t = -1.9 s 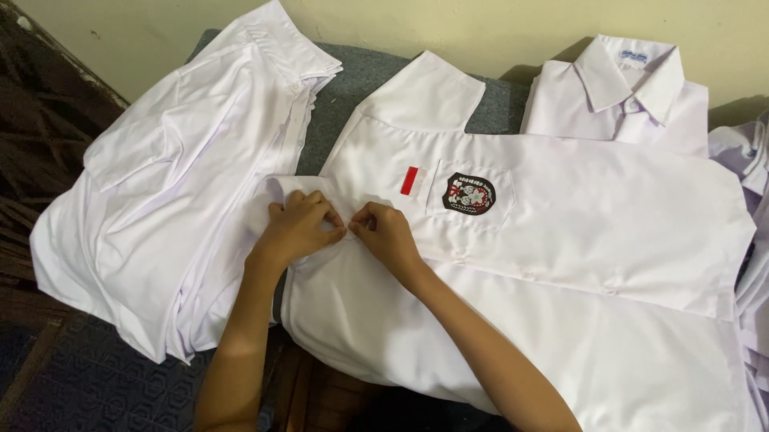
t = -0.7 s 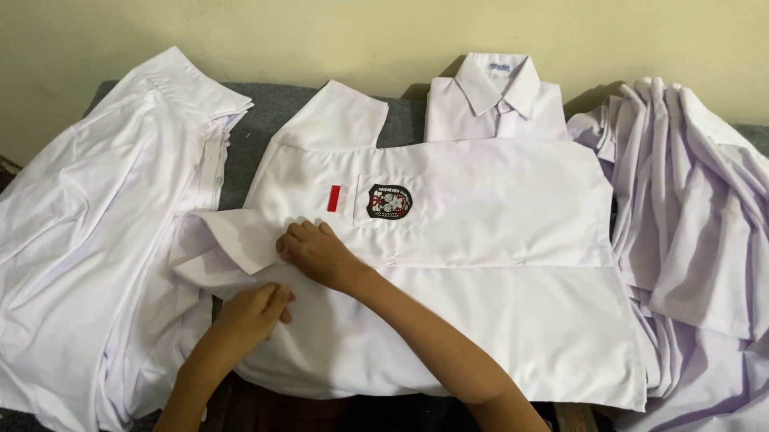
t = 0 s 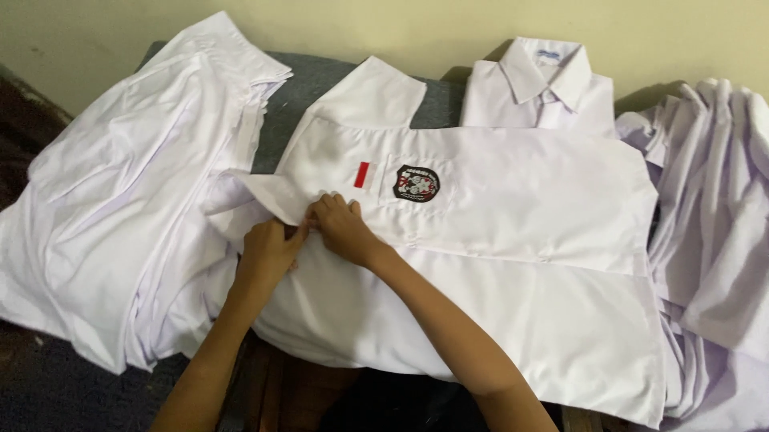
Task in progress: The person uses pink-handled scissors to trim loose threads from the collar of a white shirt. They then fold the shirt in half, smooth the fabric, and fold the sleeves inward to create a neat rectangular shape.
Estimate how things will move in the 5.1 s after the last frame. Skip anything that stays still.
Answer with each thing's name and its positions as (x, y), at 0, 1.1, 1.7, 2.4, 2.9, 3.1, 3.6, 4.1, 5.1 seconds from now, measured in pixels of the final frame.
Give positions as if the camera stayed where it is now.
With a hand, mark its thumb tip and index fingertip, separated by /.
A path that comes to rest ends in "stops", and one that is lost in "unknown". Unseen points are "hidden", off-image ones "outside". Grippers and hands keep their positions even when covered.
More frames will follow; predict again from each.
left hand: (311, 224)/(297, 247) (305, 219)/(295, 235) (297, 220)/(286, 236) (298, 219)/(290, 241) (298, 224)/(289, 250) (295, 225)/(287, 249) (298, 222)/(289, 245) (287, 230)/(275, 253) (272, 218)/(237, 204)
right hand: (313, 224)/(313, 218) (311, 220)/(313, 220) (310, 230)/(314, 222) (316, 228)/(313, 217) (311, 226)/(303, 220) (313, 229)/(307, 222) (312, 233)/(308, 225) (316, 219)/(312, 217) (340, 245)/(331, 220)

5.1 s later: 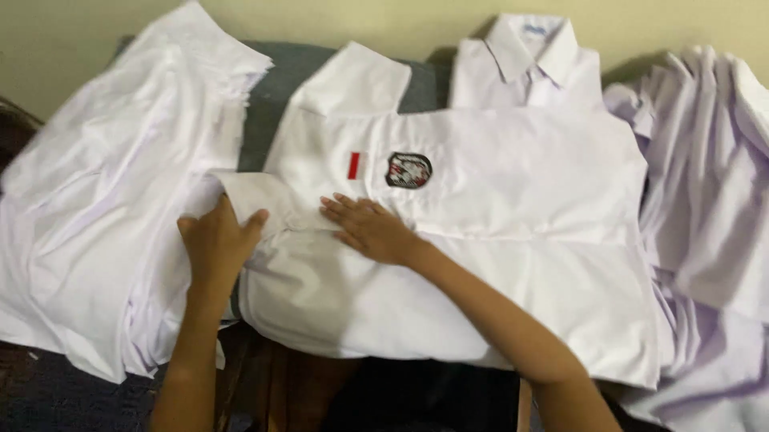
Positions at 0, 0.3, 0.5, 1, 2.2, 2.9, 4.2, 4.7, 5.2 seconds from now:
left hand: (265, 215)/(228, 202) (259, 222)/(237, 214) (260, 219)/(235, 234) (276, 196)/(263, 205) (267, 202)/(229, 233) (313, 228)/(312, 210) (345, 220)/(350, 220) (356, 209)/(352, 220) (356, 206)/(351, 220)
right hand: (336, 238)/(325, 213) (407, 247)/(396, 216) (492, 245)/(482, 215) (634, 227)/(640, 225) (637, 213)/(654, 234) (409, 252)/(403, 239) (363, 231)/(370, 229) (360, 235)/(368, 235) (359, 233)/(361, 228)

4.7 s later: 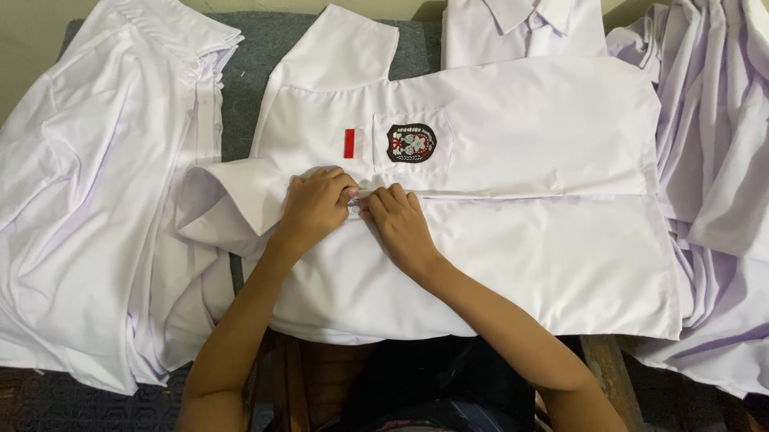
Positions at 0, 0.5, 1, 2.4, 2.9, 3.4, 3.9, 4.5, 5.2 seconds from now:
left hand: (354, 186)/(350, 198) (354, 183)/(350, 198) (353, 187)/(350, 201) (354, 205)/(351, 201) (348, 203)/(346, 210) stops
right hand: (362, 213)/(370, 212) (360, 212)/(362, 206) (362, 207)/(367, 210) (358, 209)/(363, 197) (358, 208)/(359, 206) stops

